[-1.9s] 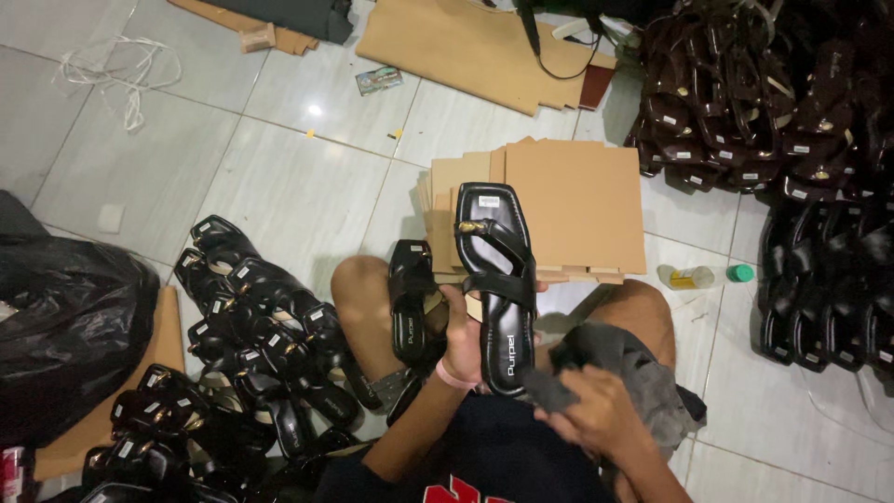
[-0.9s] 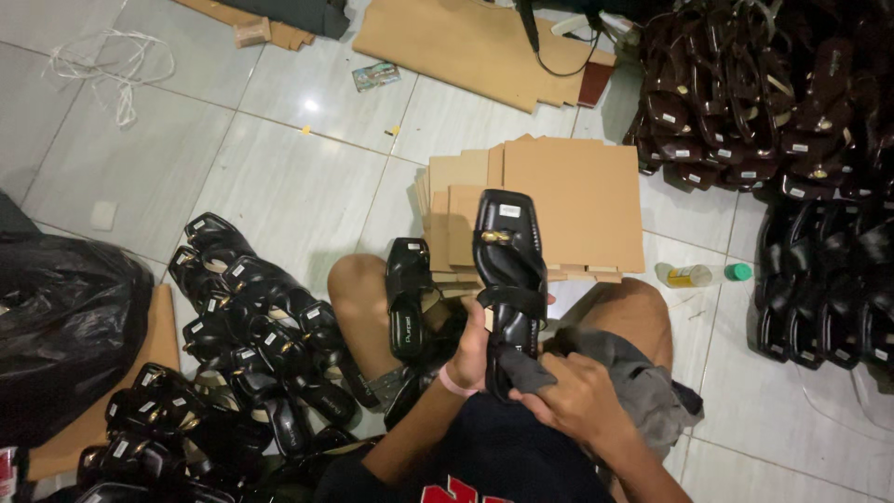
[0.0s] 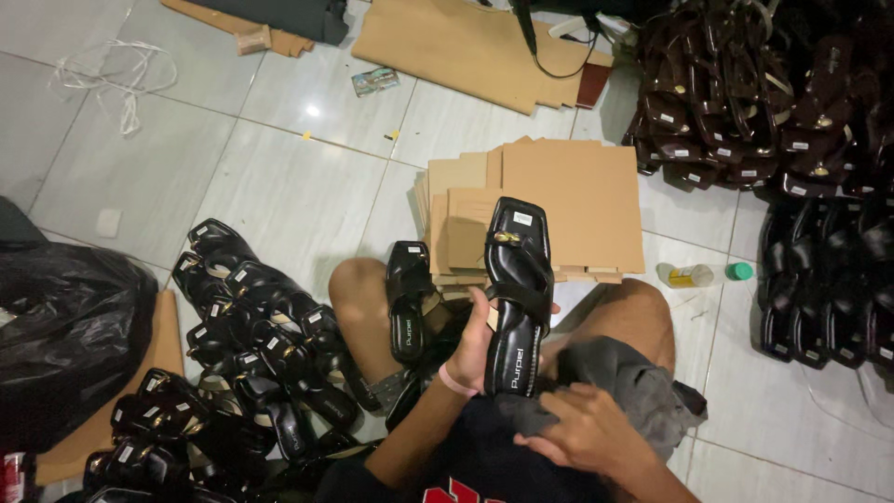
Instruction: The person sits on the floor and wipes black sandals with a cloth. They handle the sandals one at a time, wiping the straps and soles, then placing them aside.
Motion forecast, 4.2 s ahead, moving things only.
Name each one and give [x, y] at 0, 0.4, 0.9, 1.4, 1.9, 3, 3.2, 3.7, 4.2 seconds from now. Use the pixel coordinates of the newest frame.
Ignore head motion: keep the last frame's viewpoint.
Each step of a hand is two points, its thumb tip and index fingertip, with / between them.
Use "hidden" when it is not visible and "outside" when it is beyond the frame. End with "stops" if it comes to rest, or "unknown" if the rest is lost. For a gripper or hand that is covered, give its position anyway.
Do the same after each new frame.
black sandal with gold ornament: [517, 296] [519, 298] [518, 300] [480, 287] [490, 298] [384, 330] [432, 329] [420, 335] [427, 320]
gray wiping cloth: [617, 391] [627, 386] [624, 387] [617, 394] [625, 392] [600, 368] [601, 373] [588, 370] [571, 378]
left hand: [468, 285]/[547, 303] [489, 307]/[533, 299] [486, 308]/[519, 284] [432, 289]/[515, 285] [443, 317]/[519, 293] [387, 313]/[375, 284] [439, 316]/[440, 312] [421, 313]/[406, 292] [400, 293]/[410, 283]
right hand: [522, 442]/[540, 422] [514, 360]/[538, 354] [511, 353]/[536, 351] [513, 436]/[541, 433] [525, 370]/[550, 377] [627, 330]/[628, 346] [649, 320]/[643, 342] [629, 322]/[622, 339] [473, 379]/[476, 372]

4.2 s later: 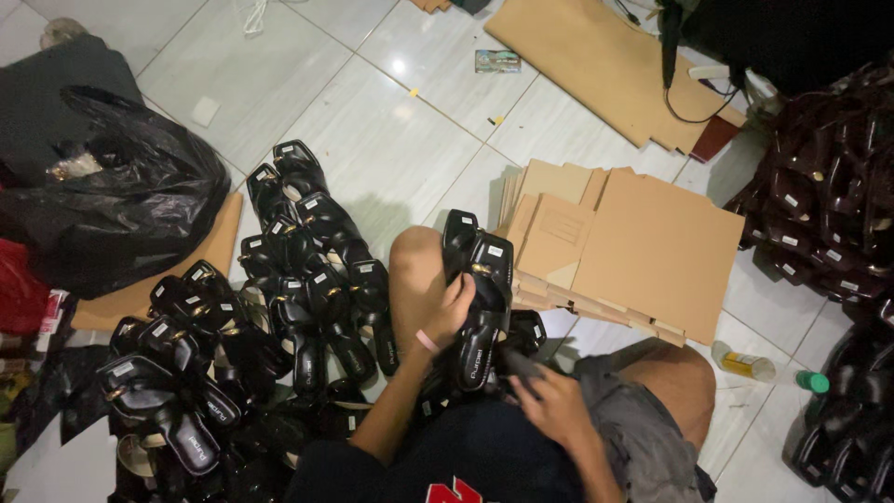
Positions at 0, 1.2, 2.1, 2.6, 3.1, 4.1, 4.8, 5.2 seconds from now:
black sandal with gold ornament: [485, 310] [503, 306] [501, 325] [526, 314] [534, 284] [372, 330] [371, 314] [375, 323]
black sandal with gold ornament: [457, 263] [457, 263] [457, 263] [457, 263] [457, 263] [311, 341] [323, 321] [335, 323]
gray wiping cloth: [622, 419] [618, 427] [636, 441] [633, 428] [602, 387] [559, 367] [561, 375] [632, 405]
left hand: [468, 275]/[479, 268] [473, 287]/[523, 289] [475, 274]/[528, 290] [513, 283]/[515, 276] [520, 310]/[487, 231] [331, 354]/[322, 343] [335, 335]/[323, 324] [375, 353]/[341, 334]
right hand: [517, 384]/[522, 378] [499, 349]/[510, 355] [547, 365]/[556, 371] [555, 324]/[571, 314] [553, 306]/[562, 299] [573, 321]/[577, 306] [577, 329]/[580, 318] unknown

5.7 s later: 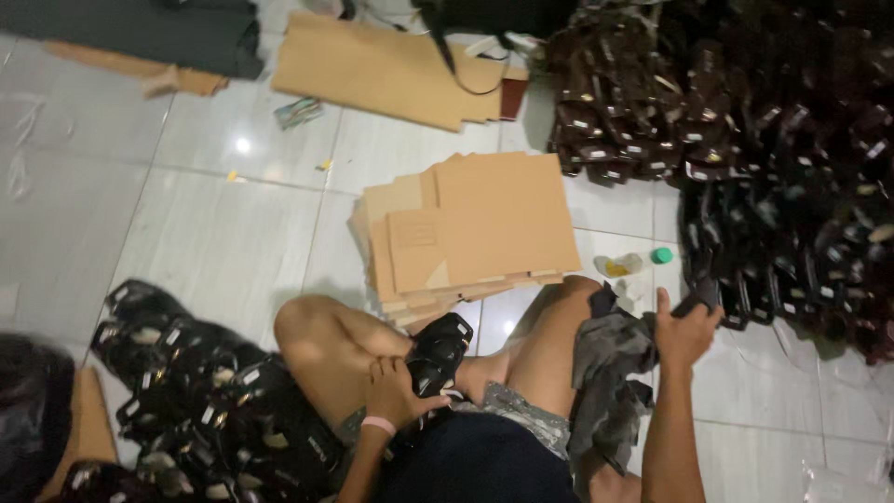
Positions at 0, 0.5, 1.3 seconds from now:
gray wiping cloth: [615, 370] [634, 372] [634, 364]
small clear bottle of yellow liquid: [622, 264] [622, 264] [725, 311]
black sandal with white sticker: [433, 363] [487, 386] [471, 293]
left hand: [444, 398]/[398, 359] [505, 380]/[506, 362] [482, 312]/[494, 288]
right hand: [658, 290]/[697, 298] [664, 266]/[681, 271] [762, 321]/[737, 300]

